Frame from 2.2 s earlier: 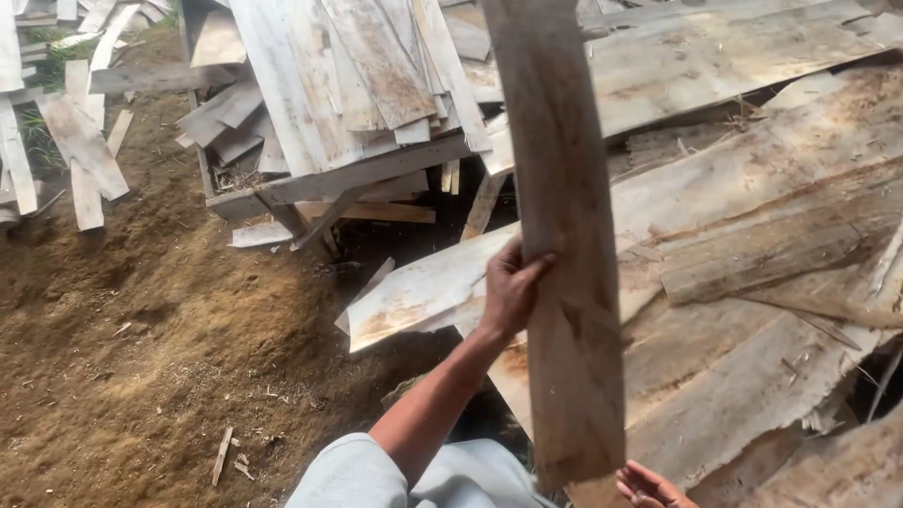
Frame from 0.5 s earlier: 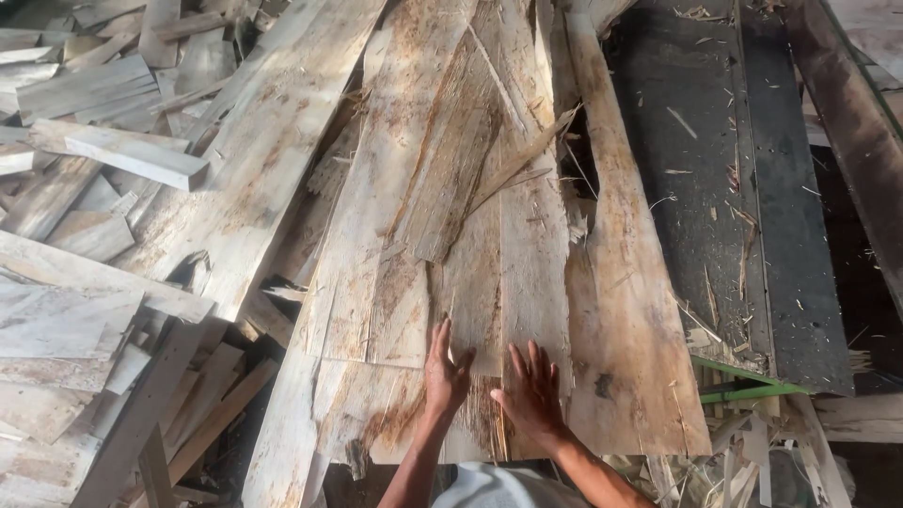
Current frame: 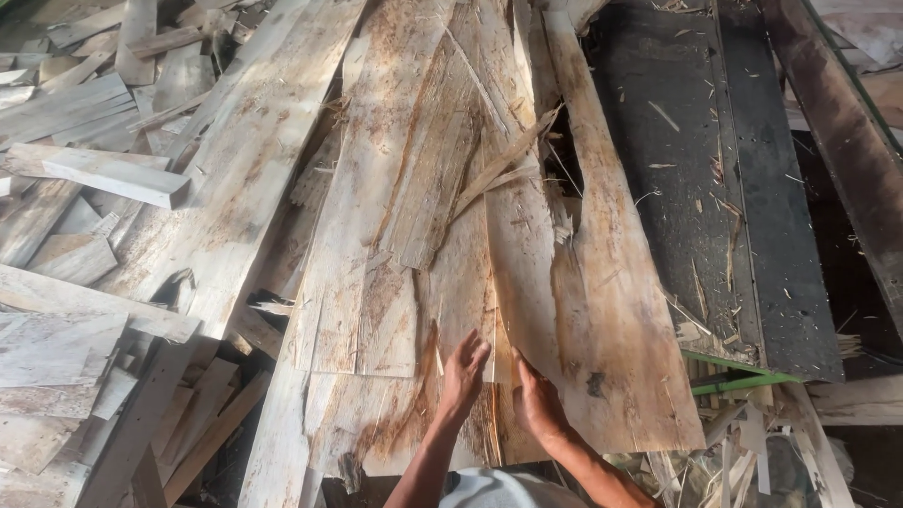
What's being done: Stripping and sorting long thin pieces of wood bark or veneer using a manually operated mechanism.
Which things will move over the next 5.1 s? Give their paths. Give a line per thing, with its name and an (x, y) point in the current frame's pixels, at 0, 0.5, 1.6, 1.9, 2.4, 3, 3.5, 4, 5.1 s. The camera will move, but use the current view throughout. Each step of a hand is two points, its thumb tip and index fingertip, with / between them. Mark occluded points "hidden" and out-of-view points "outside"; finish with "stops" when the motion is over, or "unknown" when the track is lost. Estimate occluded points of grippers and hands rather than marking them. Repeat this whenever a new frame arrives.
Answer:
long veneer strip with brown knot: (435, 148) (435, 148) (449, 226) (456, 228) (453, 222) (529, 214) (416, 297) (393, 282) (473, 277)
narrow pale veneer offcut: (505, 161) (505, 161) (574, 305) (593, 305) (576, 243) (886, 258) outside stops
thin wood splinter: (480, 82) (480, 82) (480, 82) (480, 82) (480, 82) (480, 82) (480, 82) (605, 131) outside
pale veneer strip with ragged edge: (522, 247) (511, 259) (457, 252) stops
left hand: (487, 346)/(472, 330) (469, 292)/(465, 292) (447, 389)/(435, 381) (405, 398)/(429, 384) (436, 334)/(444, 338) (557, 369)/(547, 362) (475, 409)/(468, 400) (468, 400)/(456, 391) (538, 405)/(527, 397)
right hand: (522, 389)/(517, 348) (543, 419)/(534, 374) (509, 355)/(500, 361) (497, 360)/(495, 366) (516, 397)/(506, 392) (886, 295)/(819, 266) (546, 260)/(558, 210) (545, 226)/(550, 223) (750, 271)/(750, 276)

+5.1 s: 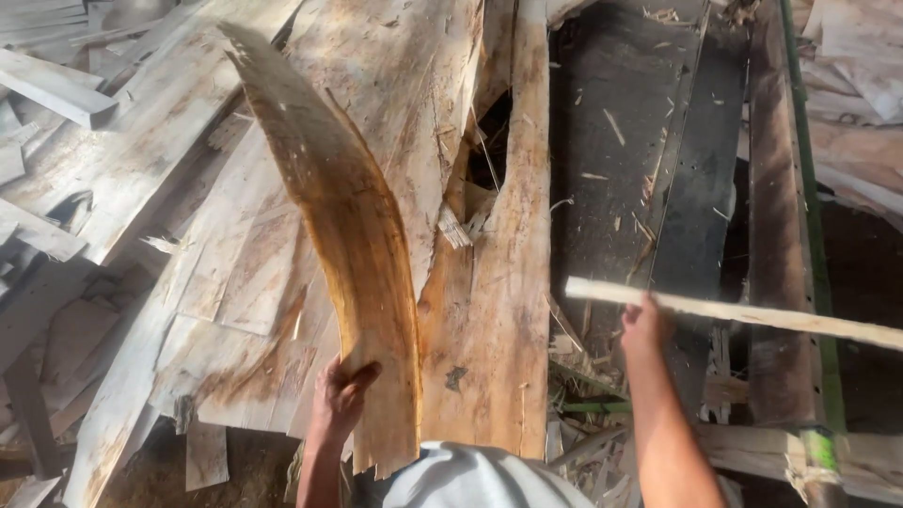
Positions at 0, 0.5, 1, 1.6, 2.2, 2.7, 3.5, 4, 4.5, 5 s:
long veneer strip with brown knot: (353, 233) (500, 200) (676, 230) (656, 280) (679, 288) (686, 276) (704, 274) (715, 260) (715, 255) (709, 268)
green cutter blade lever with handle: (790, 240) (790, 240) (790, 240) (790, 240) (790, 240) (790, 240) (787, 266) (799, 263) (780, 260) (781, 266)
left hand: (377, 363)/(374, 354) (481, 332)/(477, 325) (635, 354)/(632, 345) (616, 396)/(614, 390) (600, 397)/(610, 399) (628, 418)/(628, 399) (652, 411)/(653, 402) (668, 402)/(661, 375) (671, 393)/(664, 369) (670, 423)/(663, 398)
right hand: (646, 287)/(648, 293) (711, 262)/(678, 275) (650, 400)/(646, 391) (684, 504)/(684, 470) (722, 311)/(739, 290) (735, 417)/(750, 386) (823, 492)/(822, 462) (847, 485)/(850, 448) (804, 482)/(809, 451) (813, 490)/(816, 460)

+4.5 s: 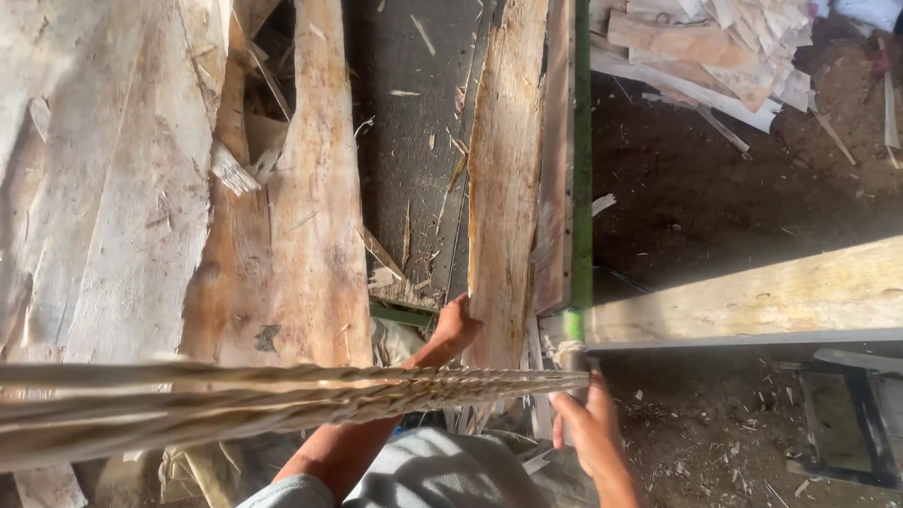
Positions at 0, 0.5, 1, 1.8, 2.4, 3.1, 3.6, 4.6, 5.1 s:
long veneer strip with brown knot: (505, 169) (505, 185) (507, 173) (523, 159) (467, 182) (476, 139) (491, 193) (520, 170) (521, 166)
green cutter blade lever with handle: (570, 162) (571, 169) (572, 171) (568, 179) (556, 192) (563, 169) (570, 165) (584, 176) (576, 184)
left hand: (482, 322)/(477, 299) (485, 352)/(481, 327) (491, 322)/(486, 299) (503, 282)/(498, 265) (425, 348)/(406, 306) (432, 318)/(425, 303) (431, 363)/(431, 344) (485, 338)/(486, 318) (488, 327)/(480, 287)
right hand: (555, 393)/(568, 358) (562, 399)/(573, 365) (567, 392)/(586, 360) (540, 379)/(564, 362) (541, 395)/(569, 374) (547, 401)/(563, 382) (549, 401)/(565, 379) (581, 404)/(594, 365) (563, 397)/(576, 380)

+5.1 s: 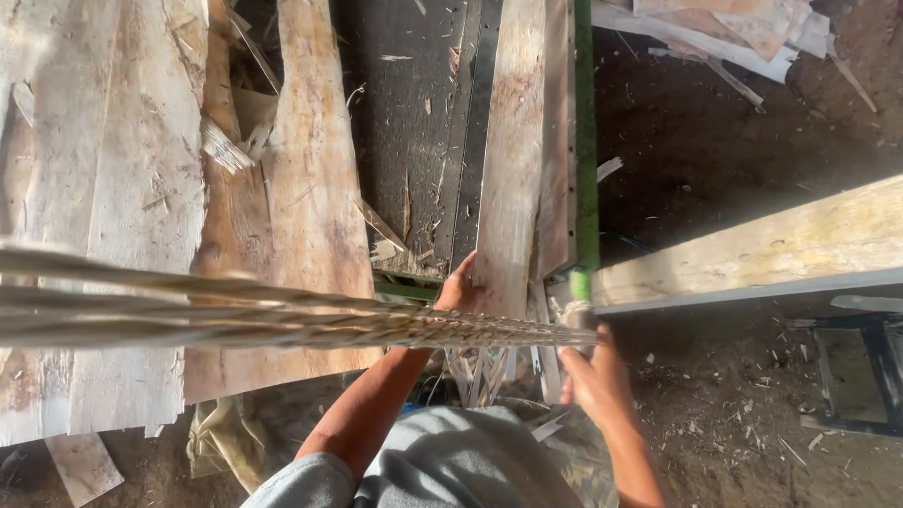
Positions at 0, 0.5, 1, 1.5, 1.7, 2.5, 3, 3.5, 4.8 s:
long veneer strip with brown knot: (514, 120) (512, 99) (518, 122) (494, 127) (493, 117) (403, 185) (386, 204) (269, 231) (236, 118)
green cutter blade lever with handle: (571, 134) (564, 124) (558, 146) (561, 148) (564, 139) (576, 145) (572, 135) (583, 144) (566, 184)
left hand: (489, 287)/(480, 249) (494, 265)/(484, 228) (498, 265)/(489, 228) (462, 278)/(460, 252) (453, 268)/(454, 262) (270, 354)/(250, 354) (374, 244)/(398, 243) (260, 261)/(263, 253) (179, 116)/(144, 112)
right hand: (563, 345)/(576, 329) (555, 337)/(571, 324) (534, 339)/(549, 329) (546, 337)/(560, 328) (547, 339)/(560, 334) (576, 348)/(571, 333) (579, 343)/(574, 332) (569, 344)/(574, 334) (555, 368)/(580, 354)

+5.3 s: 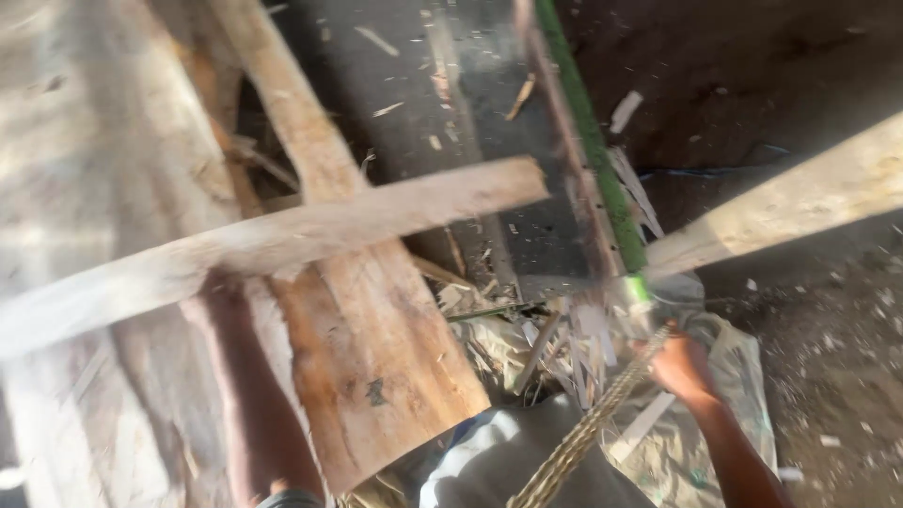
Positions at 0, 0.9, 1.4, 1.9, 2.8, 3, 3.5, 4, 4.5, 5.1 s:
long veneer strip with brown knot: (247, 251) (343, 329) (173, 423) outside outside outside outside outside outside hidden
green cutter blade lever with handle: (586, 141) (576, 37) stops
pale veneer strip with ragged edge: (162, 198) (162, 198) (162, 198) (162, 198) (162, 198) (162, 198) (224, 285) (208, 294) (173, 364) (463, 241)
left hand: (217, 265)/(201, 257) (333, 324)/(331, 320) (205, 400)/(192, 387) outside (158, 467)/(125, 471) (163, 450)/(131, 460) (175, 447)/(132, 449) (231, 449)/(218, 428) (203, 403)/(232, 378) (431, 266)/(428, 229)

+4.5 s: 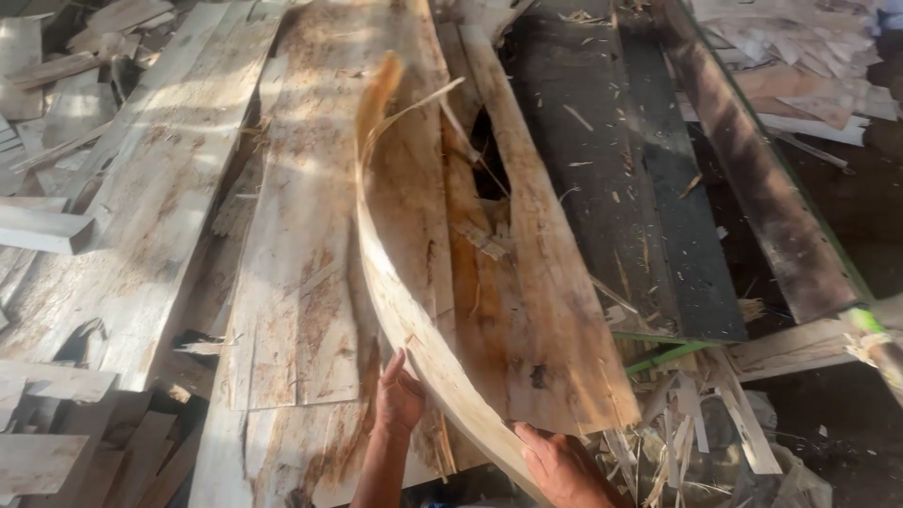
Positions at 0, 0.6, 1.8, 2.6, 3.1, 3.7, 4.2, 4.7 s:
green cutter blade lever with handle: (755, 169) (755, 169) (755, 169) (781, 141) (781, 157) (737, 177) (762, 167) (766, 160)
pale veneer strip with ragged edge: (395, 303) (579, 255) (654, 227) (656, 174) (654, 186) (631, 185) (628, 184) (625, 192)
left hand: (401, 350)/(415, 340) (718, 249)/(706, 223) (735, 364)/(725, 351) (732, 271)/(722, 257) (729, 261)/(714, 247) (705, 261)/(696, 246) (753, 322)/(709, 281) (721, 285)/(713, 273)
right hand: (528, 451)/(515, 424) (791, 461)/(776, 440) (805, 367)/(790, 360) outside outside (850, 345)/(858, 325) (883, 337)/(890, 324) outside

